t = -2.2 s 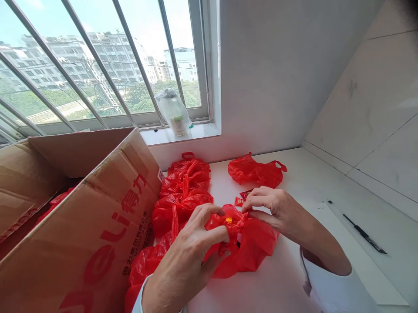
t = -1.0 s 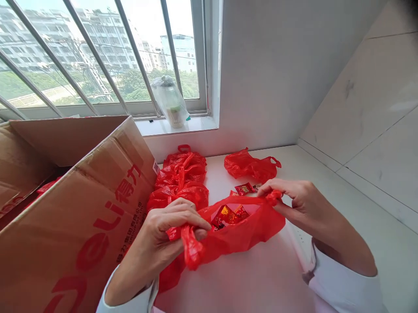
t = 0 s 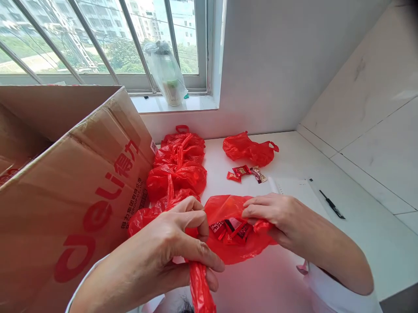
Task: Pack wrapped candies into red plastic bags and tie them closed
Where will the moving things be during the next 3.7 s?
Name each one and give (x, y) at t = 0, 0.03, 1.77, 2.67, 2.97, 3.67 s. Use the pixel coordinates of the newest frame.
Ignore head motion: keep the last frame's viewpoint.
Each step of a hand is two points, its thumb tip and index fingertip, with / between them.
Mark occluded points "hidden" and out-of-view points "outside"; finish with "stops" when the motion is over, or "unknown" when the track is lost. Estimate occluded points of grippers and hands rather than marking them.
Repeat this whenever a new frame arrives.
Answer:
red plastic bag of candies: (234, 231) (232, 231) (241, 235) (248, 228) (249, 227) (243, 242)
right hand: (265, 218)/(245, 225) (263, 217)/(245, 225) (248, 215)/(233, 200) (236, 193)/(218, 192) (239, 195)/(237, 202) (264, 204)/(270, 206)

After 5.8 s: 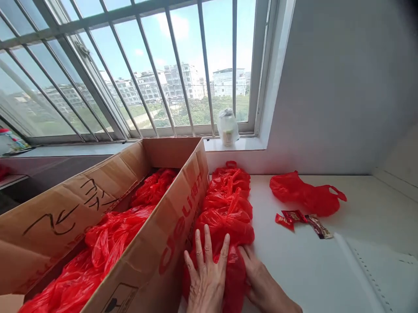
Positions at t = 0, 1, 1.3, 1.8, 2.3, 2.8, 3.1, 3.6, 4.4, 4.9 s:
red plastic bag of candies: (219, 276) (213, 266) stops
red plastic bag of candies: (231, 175) (246, 160) (298, 186) (295, 244) (308, 248) (304, 245) (302, 243) (305, 235) (298, 232) (303, 235)
right hand: (246, 283)/(226, 253) (249, 153)/(251, 152) (295, 169)/(302, 170) (330, 248)/(323, 239) (319, 238)/(314, 239) (330, 236)/(342, 251) (326, 248)/(311, 227) (344, 222)/(347, 224) (332, 244)/(338, 265) (372, 267)/(327, 212)

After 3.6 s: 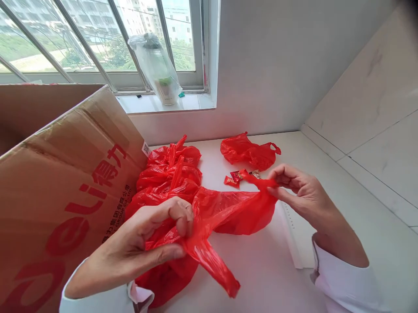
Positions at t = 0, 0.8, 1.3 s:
left hand: (182, 246)/(181, 240) (178, 208)/(176, 201) (198, 227)/(201, 195)
right hand: (268, 186)/(269, 187) (256, 211)/(259, 226) (283, 216)/(257, 178)

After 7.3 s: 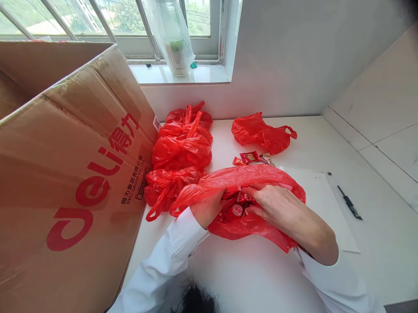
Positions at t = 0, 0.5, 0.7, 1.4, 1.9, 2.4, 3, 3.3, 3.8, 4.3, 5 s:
dark red candy with gold label: hidden (233, 194) (233, 197) (233, 192) (232, 195) (232, 191) (231, 188) (226, 185) (227, 188) stops
left hand: (228, 198)/(234, 191) (237, 203)/(230, 202) (238, 207)/(232, 204) (237, 197)/(237, 196) (233, 194)/(231, 196) (238, 201)/(235, 196) (229, 182)/(227, 199) (230, 194)/(233, 178) (229, 194)/(229, 188) (232, 196)/(231, 187) (222, 184)/(222, 181)
right hand: (257, 202)/(249, 205) (242, 194)/(245, 199) (239, 198)/(246, 207) (237, 197)/(238, 202) (236, 198)/(236, 205) (237, 196)/(240, 204) (242, 187)/(237, 193) (235, 199)/(233, 184) (243, 187)/(232, 187) (247, 186)/(234, 186) (248, 186)/(235, 186)

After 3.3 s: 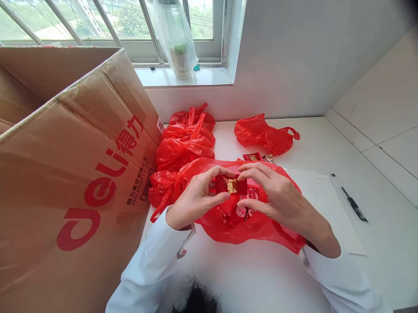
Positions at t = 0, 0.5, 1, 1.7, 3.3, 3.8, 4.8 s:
red plastic bag of candies: (240, 207) (240, 207) (240, 207) (240, 207) (254, 214) (249, 212) (247, 207)
left hand: (235, 195)/(238, 178) (234, 194)/(234, 188) (237, 196)/(236, 188) (227, 184)/(227, 181) unknown
right hand: (240, 199)/(238, 185) (248, 187)/(237, 187) (252, 187)/(239, 186) (253, 187)/(240, 186) (285, 234)/(276, 234) (272, 219)/(258, 218) (252, 207)/(256, 217)

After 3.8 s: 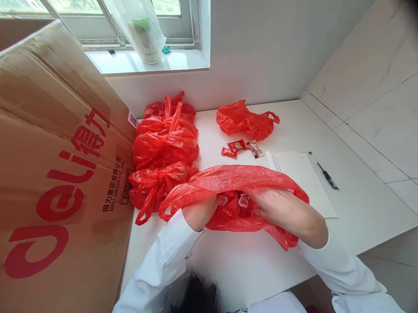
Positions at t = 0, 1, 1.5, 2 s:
red candy with round white label: hidden (227, 188) (228, 197) (229, 192)
right hand: (258, 203)/(245, 204) (237, 194)/(243, 203) (238, 201)/(252, 206) (240, 192)/(254, 197)

